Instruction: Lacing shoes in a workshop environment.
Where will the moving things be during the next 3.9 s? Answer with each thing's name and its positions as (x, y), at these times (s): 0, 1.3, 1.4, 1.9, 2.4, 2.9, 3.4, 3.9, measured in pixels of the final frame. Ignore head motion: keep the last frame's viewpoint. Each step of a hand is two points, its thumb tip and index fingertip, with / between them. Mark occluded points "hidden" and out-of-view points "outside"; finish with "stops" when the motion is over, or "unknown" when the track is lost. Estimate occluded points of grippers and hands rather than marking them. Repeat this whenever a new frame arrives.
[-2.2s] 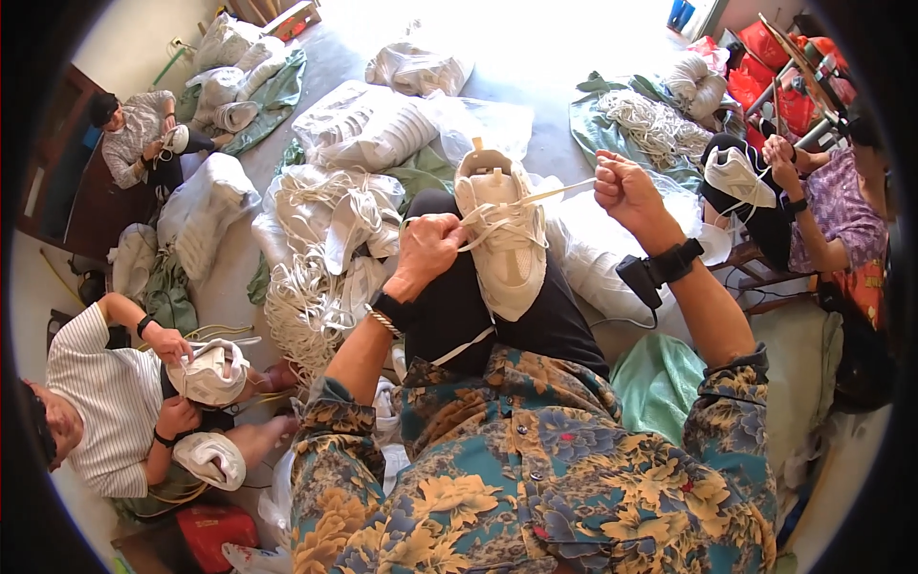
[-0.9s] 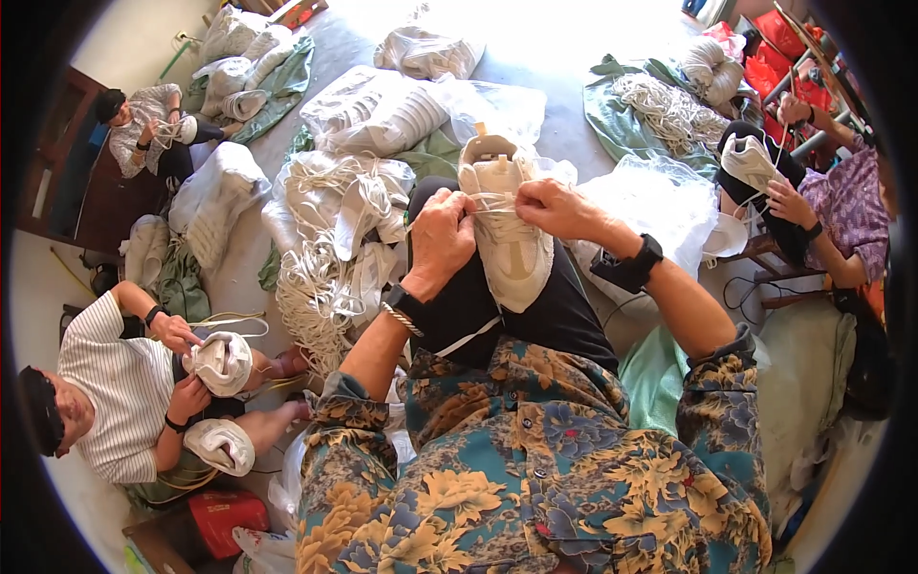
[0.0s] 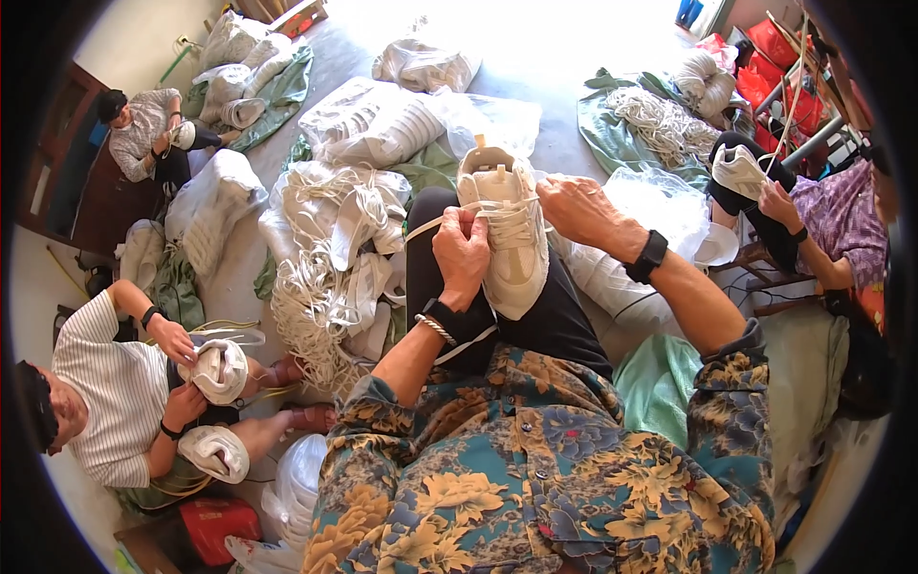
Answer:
left hand: (482, 216)/(473, 223) (483, 205)/(472, 211) (484, 206)/(469, 214) (484, 209)/(467, 219) (494, 187)/(488, 171) (484, 196)/(490, 174) (487, 199)/(479, 164) (460, 212)/(451, 224)
right hand: (548, 196)/(553, 193) (513, 211)/(515, 207) (514, 209)/(515, 208) (515, 193)/(522, 188) (518, 202)/(517, 196) (507, 194)/(515, 188) (517, 189)/(527, 201) (530, 184)/(536, 199)

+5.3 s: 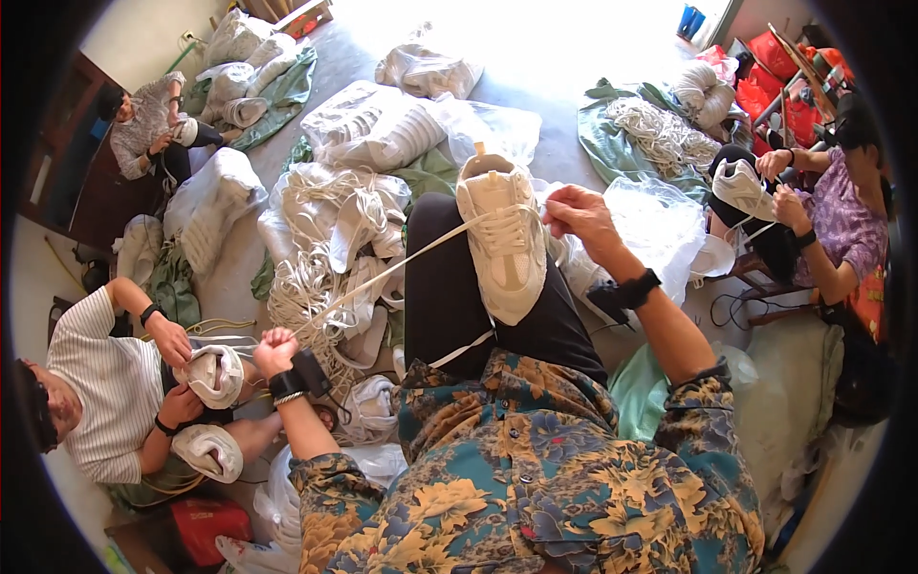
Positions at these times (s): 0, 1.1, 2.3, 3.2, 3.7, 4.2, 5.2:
left hand: (263, 327)/(263, 335) (470, 223)/(473, 230) (463, 215)/(469, 204) (550, 243)/(544, 243) (396, 198)/(401, 201) (376, 192)/(384, 194) (463, 245)/(466, 237)
right hand: (555, 203)/(551, 203) (531, 204)/(538, 212) (534, 199)/(515, 196) (527, 207)/(527, 202) (524, 208)/(524, 200) (560, 125)/(556, 127) (643, 96)/(631, 96)

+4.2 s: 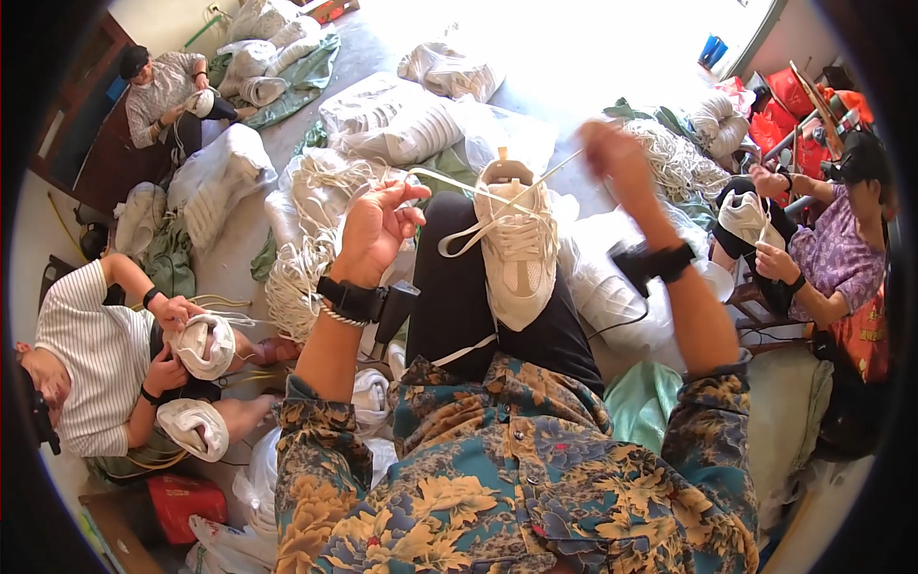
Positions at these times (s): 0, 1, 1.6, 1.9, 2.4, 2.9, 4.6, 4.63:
left hand: (399, 183)/(408, 186) (478, 245)/(481, 238) (471, 224)/(470, 221) (467, 221)/(464, 229) (467, 222)/(464, 230) (404, 218)/(402, 214) (474, 221)/(471, 223) (473, 221)/(472, 223)
right hand: (585, 140)/(581, 142) (666, 122)/(655, 121) (675, 163)/(663, 165) (545, 217)/(543, 212) (552, 205)/(552, 225) (595, 176)/(586, 180) (547, 213)/(542, 224) (547, 213)/(543, 224)

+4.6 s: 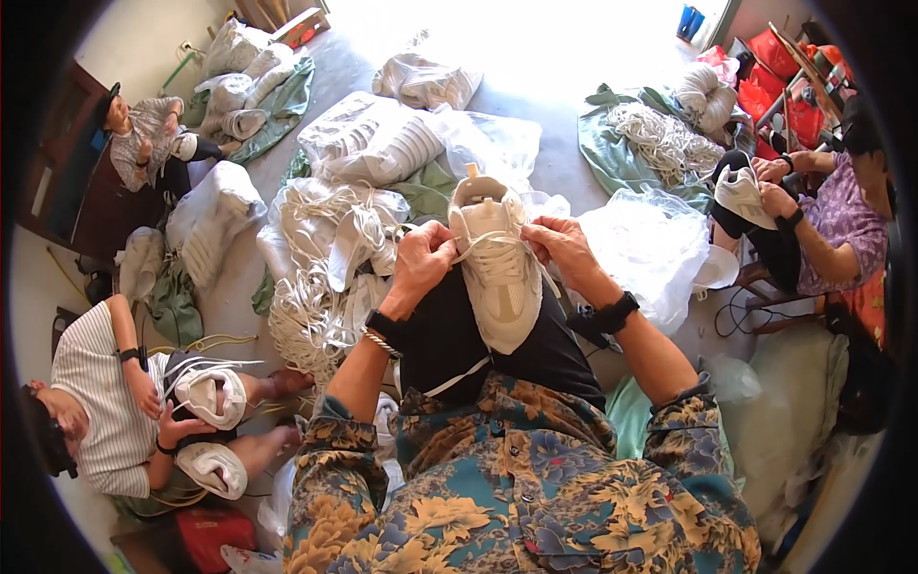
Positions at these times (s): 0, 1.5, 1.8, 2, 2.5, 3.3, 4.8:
cream shoelace: (496, 250) (512, 259) (500, 259) (499, 258) (481, 221) (492, 241) (495, 244)
left hand: (453, 244)/(452, 245) (514, 230)/(506, 227) (498, 218)/(494, 219) (495, 223)/(494, 223) (410, 207)/(415, 215) (321, 262)/(326, 260) (455, 227)/(454, 234)
right hand: (527, 226)/(524, 238) (507, 228)/(510, 217) (515, 229)/(519, 222) (517, 229)/(519, 222) (467, 248)/(462, 237) (593, 151)/(575, 154) (581, 199)/(571, 208)

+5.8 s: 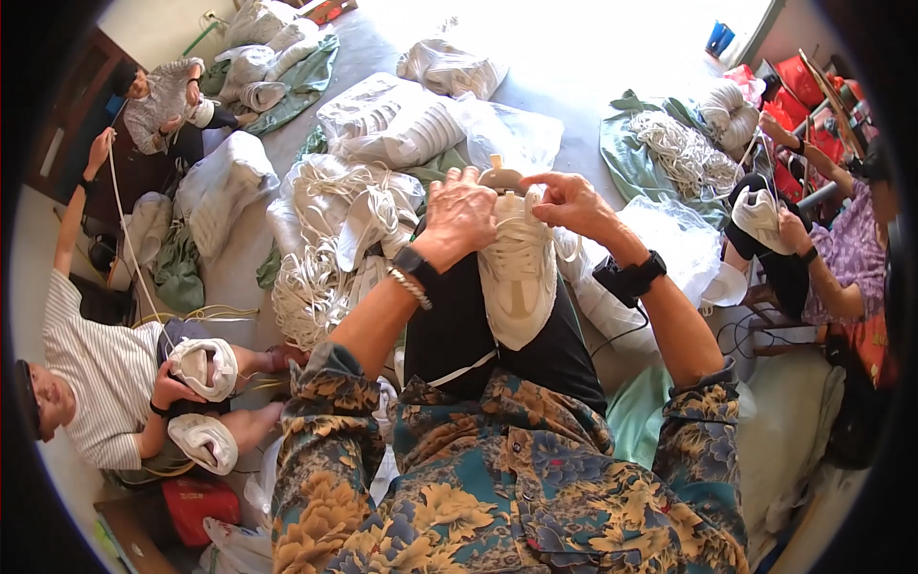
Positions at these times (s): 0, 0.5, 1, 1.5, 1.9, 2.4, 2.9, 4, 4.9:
cream shoelace: (515, 244) (495, 232) (510, 234) (511, 230) (507, 245) (515, 233) stops
left hand: (484, 216)/(482, 205) (566, 248)/(567, 243) (452, 188)/(451, 197) (400, 198)/(404, 197) (476, 218)/(476, 225) (465, 236)/(470, 235) (468, 242)/(469, 245) (476, 221)/(479, 242) (475, 250)/(474, 254)
right hand: (537, 207)/(526, 188) (537, 216)/(535, 205) (546, 217)/(532, 203) (569, 187)/(561, 187) (498, 209)/(493, 202) (563, 187)/(561, 189) (551, 222)/(547, 230) (555, 214)/(547, 226) (559, 229)/(554, 233)

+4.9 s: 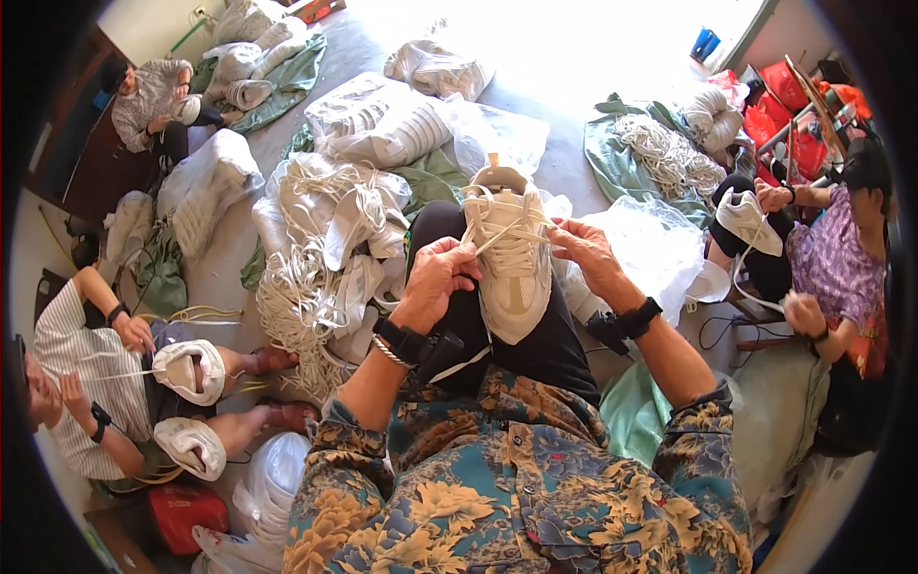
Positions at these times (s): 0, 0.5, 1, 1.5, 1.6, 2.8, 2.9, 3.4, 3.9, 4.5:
cream sneaker upper: (509, 255) (520, 249) (580, 231) (548, 248) (546, 245) (542, 257) (526, 243) (503, 249) (539, 174) (568, 181)
cream shoelace: (508, 232) (521, 227) (597, 214) (564, 227) (562, 224) (533, 233) (516, 219) (501, 197) (485, 174) hidden
left hand: (469, 248)/(468, 252) (434, 263)/(439, 259) (520, 262)/(519, 265) (503, 263)/(518, 269) (537, 283)/(519, 271) (491, 274)/(502, 263) (482, 264)/(494, 257) (499, 228)/(431, 166) (423, 206)/(372, 161) (374, 331)/(368, 334)
right hand: (552, 227)/(546, 232) (530, 180)/(520, 171) (600, 173)/(582, 167) (569, 181)/(559, 163) (570, 173)/(558, 162) (600, 218)/(572, 211) (584, 206)/(553, 200) (571, 215)/(524, 210) (598, 141)/(567, 132) (541, 206)/(546, 191)

